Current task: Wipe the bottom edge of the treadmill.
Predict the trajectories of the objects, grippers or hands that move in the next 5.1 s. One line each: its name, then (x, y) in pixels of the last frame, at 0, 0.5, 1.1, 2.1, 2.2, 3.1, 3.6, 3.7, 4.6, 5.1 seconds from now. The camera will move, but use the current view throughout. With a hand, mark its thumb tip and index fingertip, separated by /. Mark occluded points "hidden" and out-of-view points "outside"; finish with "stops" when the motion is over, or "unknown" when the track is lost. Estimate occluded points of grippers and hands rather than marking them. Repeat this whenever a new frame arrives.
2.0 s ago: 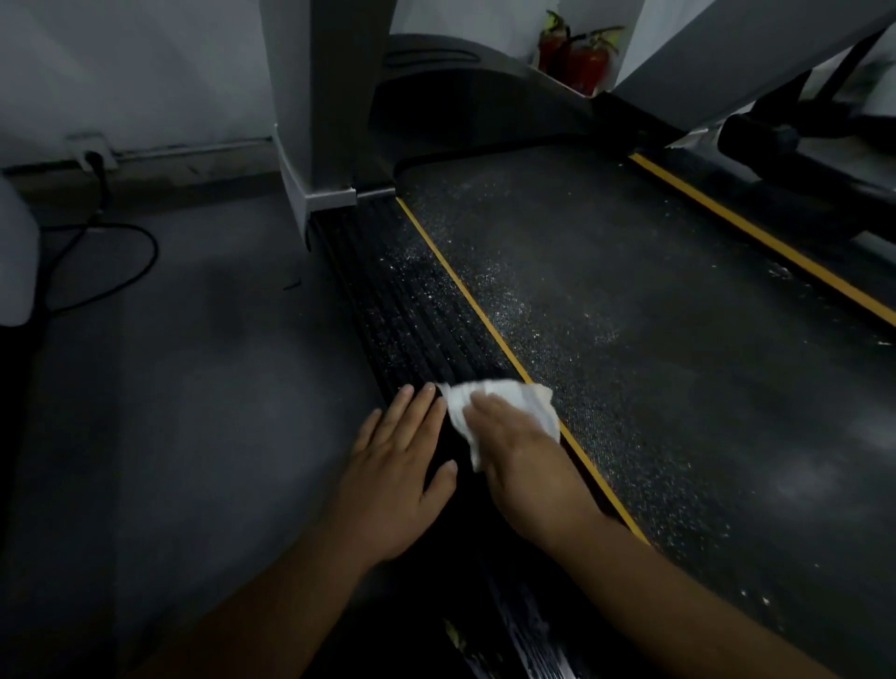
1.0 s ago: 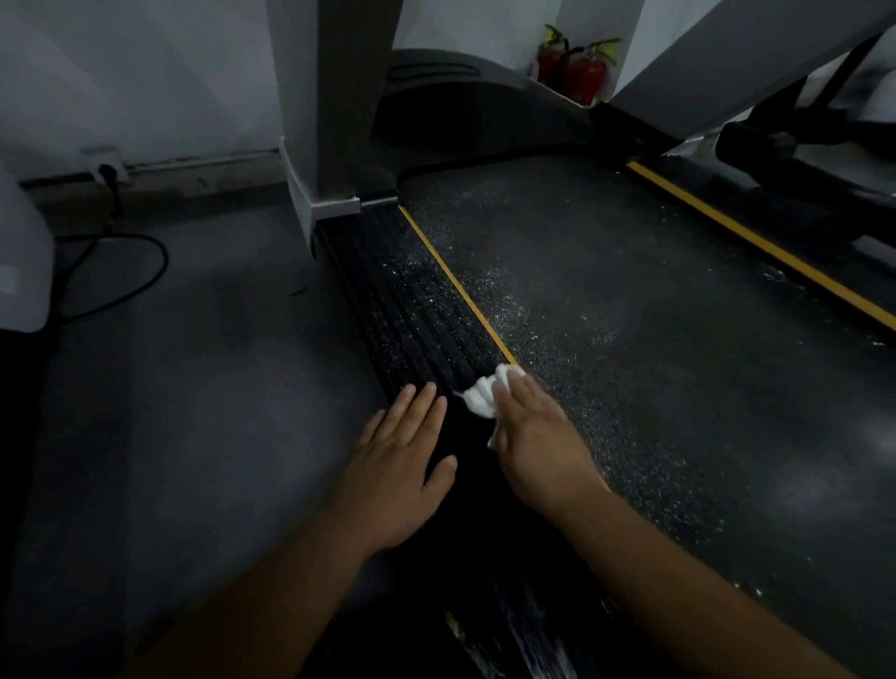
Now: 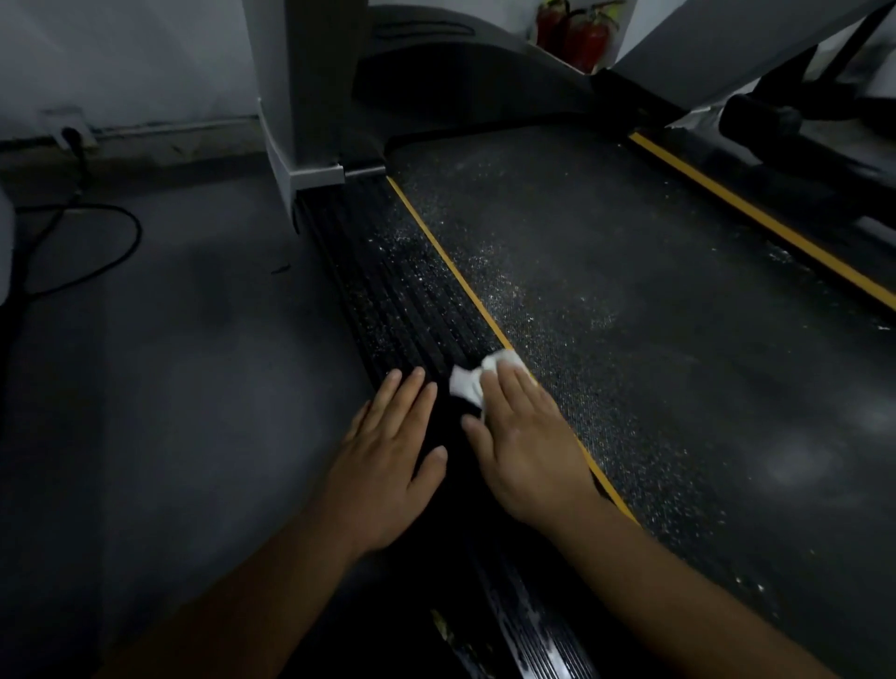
white cleaning wipe: (487, 381) (499, 376) (521, 405) (487, 382) (464, 407) (436, 381) (457, 407) (440, 408) (416, 366) (472, 381)
left hand: (440, 448)/(429, 382) (437, 445)/(427, 373) (439, 446)/(429, 378) (426, 450)/(425, 375) (406, 429)/(401, 363) (451, 402)/(430, 353) (467, 435)/(446, 381) (444, 445)/(429, 389) (438, 385)/(413, 336) (485, 402)/(466, 349)
right hand: (470, 415)/(489, 373) (515, 405)/(498, 389) (494, 466)/(508, 416) (455, 433)/(455, 383) (446, 459)/(434, 393) (521, 433)/(514, 389) (511, 435)/(510, 400) (493, 441)/(506, 393) (490, 450)/(500, 381) (490, 447)/(509, 383)

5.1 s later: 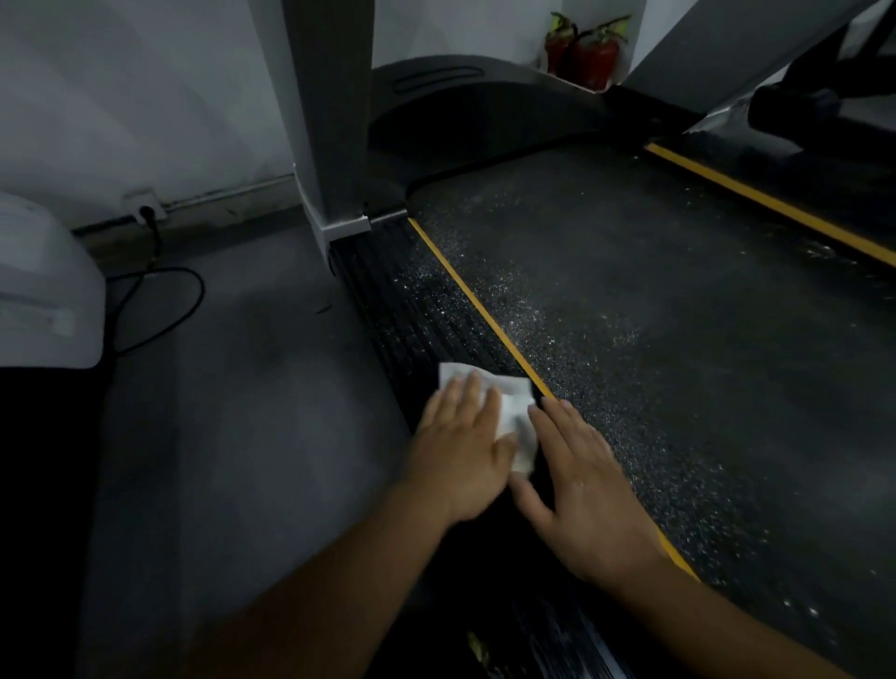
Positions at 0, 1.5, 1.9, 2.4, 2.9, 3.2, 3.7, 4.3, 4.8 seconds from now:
white cleaning wipe: (496, 409) (481, 397) (474, 361) (482, 392) (485, 391) (491, 413) (499, 428) (484, 367) (480, 370)
left hand: (507, 429)/(489, 378) (457, 423)/(446, 373) (452, 432)/(447, 374) (455, 426)/(448, 381) (449, 432)/(447, 376) (452, 428)/(447, 375) (454, 424)/(445, 372) (453, 437)/(451, 378) (453, 415)/(444, 361)
right hand: (513, 473)/(530, 409) (474, 402)/(486, 375) (460, 379)/(474, 342) (491, 395)/(493, 395) (487, 413)/(488, 374) (488, 443)/(483, 405) (516, 479)/(515, 427) (496, 426)/(498, 398) (475, 401)/(487, 378)

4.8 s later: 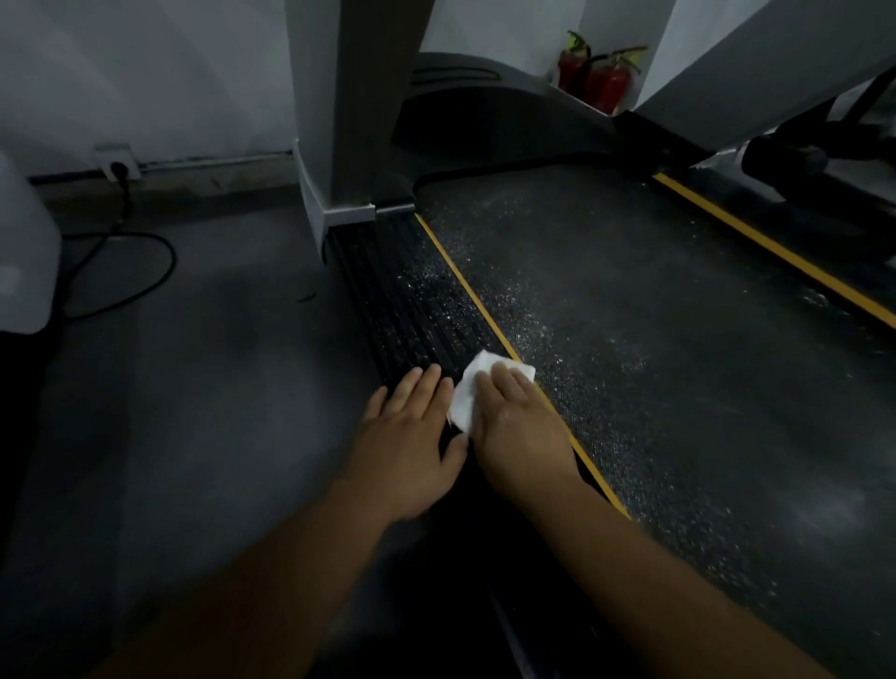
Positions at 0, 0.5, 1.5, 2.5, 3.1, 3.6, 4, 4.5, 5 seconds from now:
white cleaning wipe: (487, 385) (487, 412) (483, 416) (487, 441) (447, 429) (433, 383) (437, 393) (440, 394) (463, 397)
left hand: (461, 433)/(449, 371) (475, 438)/(450, 373) (489, 474)/(449, 375) (522, 503)/(502, 405) (458, 455)/(459, 428) (464, 395)/(446, 350) (469, 412)/(451, 361) (469, 413)/(456, 363) (426, 398)/(411, 348)
right hand: (482, 418)/(492, 394) (501, 424)/(495, 381) (498, 434)/(484, 384) (517, 410)/(506, 365) (517, 430)/(504, 389) (516, 435)/(503, 393) (515, 440)/(503, 394) (523, 429)/(509, 385) (455, 448)/(444, 408)

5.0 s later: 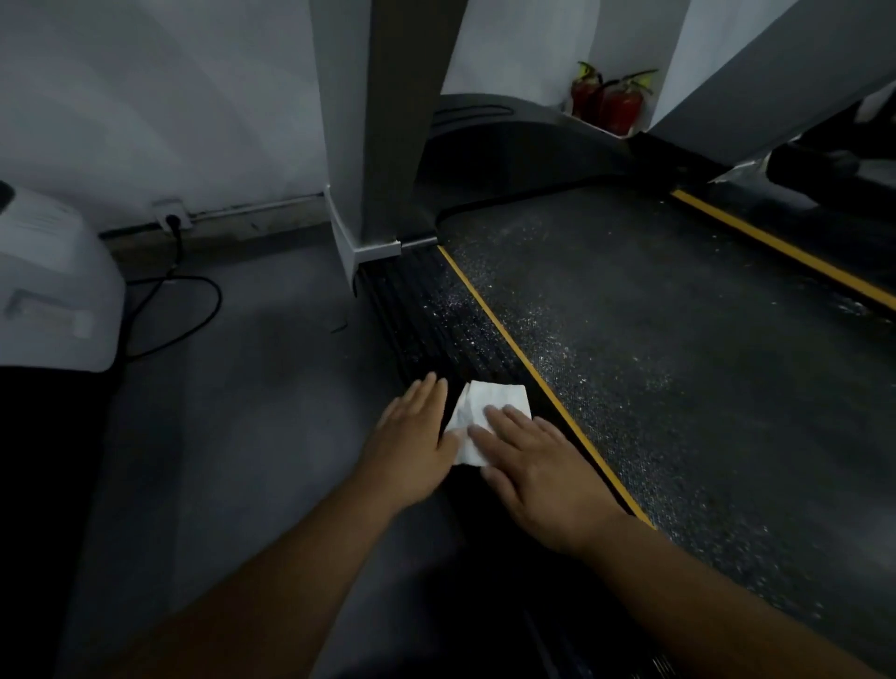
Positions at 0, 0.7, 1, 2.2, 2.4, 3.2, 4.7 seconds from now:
white cleaning wipe: (489, 419) (493, 376) (499, 385) (496, 385) (494, 400) (502, 425) (484, 384)
left hand: (453, 421)/(438, 373) (447, 413)/(444, 367) (450, 416)/(445, 370) (456, 408)/(445, 368) (454, 408)/(447, 365) (461, 414)/(451, 371) (463, 448)/(457, 376)
right hand: (482, 468)/(470, 430) (476, 387)/(482, 355) (496, 392)/(498, 361) (493, 387)/(502, 369) (484, 419)/(485, 388) (501, 444)/(495, 405) (465, 391)/(483, 366)

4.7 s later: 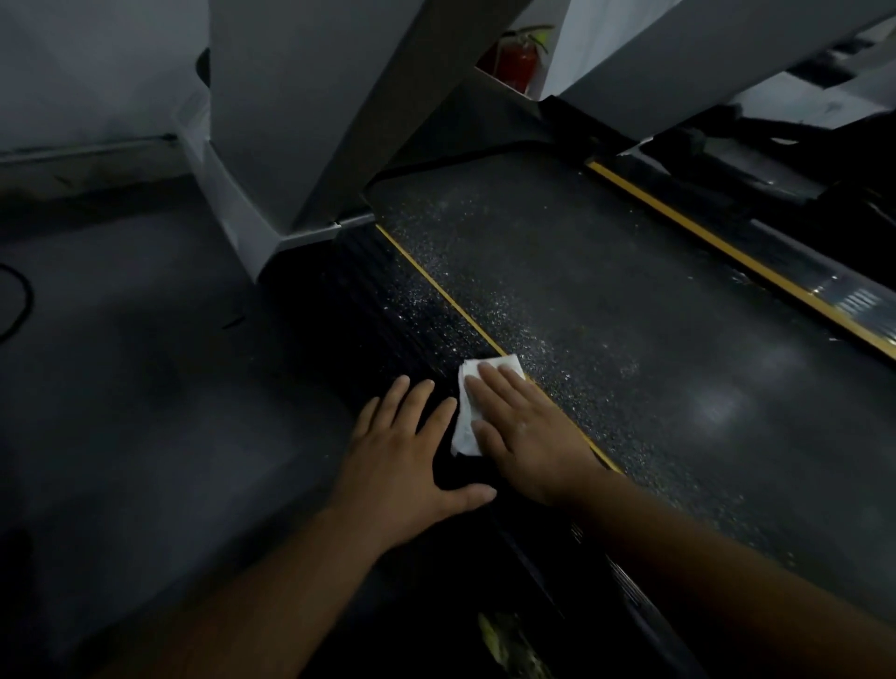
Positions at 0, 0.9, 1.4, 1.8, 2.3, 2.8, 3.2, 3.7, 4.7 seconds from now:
white cleaning wipe: (486, 400) (467, 397) (458, 377) (450, 367) (441, 358) (459, 361) (431, 351) (418, 321) (404, 307)
left hand: (493, 488)/(448, 392) (489, 477)/(409, 366) (494, 480)/(403, 368) (491, 479)/(402, 365) (476, 464)/(397, 353) (456, 437)/(381, 336) (457, 436)/(376, 336) (451, 430)/(375, 330) (447, 379)/(372, 302)
right hand: (476, 417)/(472, 375) (472, 424)/(446, 378) (465, 395)/(436, 353) (455, 383)/(428, 343) (435, 374)/(421, 335) (464, 376)/(440, 338) (433, 367)/(405, 333) (408, 338)/(398, 303) (402, 325)/(389, 308)

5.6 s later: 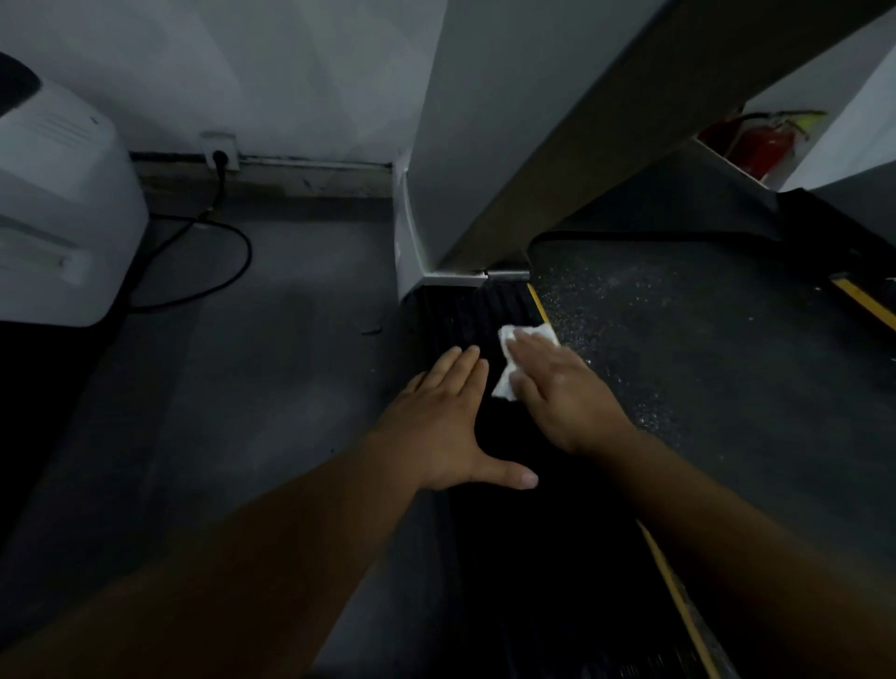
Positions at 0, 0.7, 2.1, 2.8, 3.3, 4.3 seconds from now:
white cleaning wipe: (522, 357) (487, 374) (498, 339) (492, 372) (509, 341) (514, 320)
left hand: (530, 476)/(486, 350) (506, 433)/(486, 363) (505, 353)/(507, 310) (473, 360)/(470, 315) (478, 341)/(470, 306) (477, 341)/(472, 304)
right hand: (515, 372)/(509, 338) (549, 396)/(552, 363) (503, 404)/(532, 352) (490, 418)/(490, 383) (502, 355)/(518, 338) (508, 345)/(514, 327)

